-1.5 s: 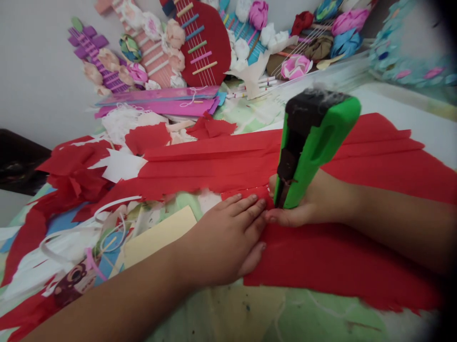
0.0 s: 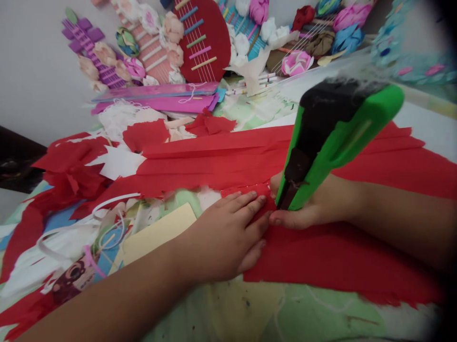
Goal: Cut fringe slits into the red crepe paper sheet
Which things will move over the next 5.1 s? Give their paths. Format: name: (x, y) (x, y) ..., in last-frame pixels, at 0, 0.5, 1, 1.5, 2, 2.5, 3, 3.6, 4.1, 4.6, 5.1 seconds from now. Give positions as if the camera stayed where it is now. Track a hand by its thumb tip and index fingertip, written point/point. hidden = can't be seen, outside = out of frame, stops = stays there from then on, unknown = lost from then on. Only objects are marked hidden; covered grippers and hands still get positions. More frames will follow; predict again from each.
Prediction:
green and black utility knife: (323, 141) (307, 135) (326, 105) (310, 138) (322, 137) (339, 165) (320, 139) (343, 114) (332, 140) (333, 143) (342, 120)
right hand: (271, 219)/(292, 207) (268, 215)/(292, 200) (271, 203)/(291, 196) (273, 225)/(291, 210) (276, 228)/(295, 210) (274, 231)/(292, 215) (270, 220)/(289, 207) (281, 229)/(297, 212) (279, 234)/(299, 215) (274, 227)/(288, 214) (284, 234)/(300, 216)

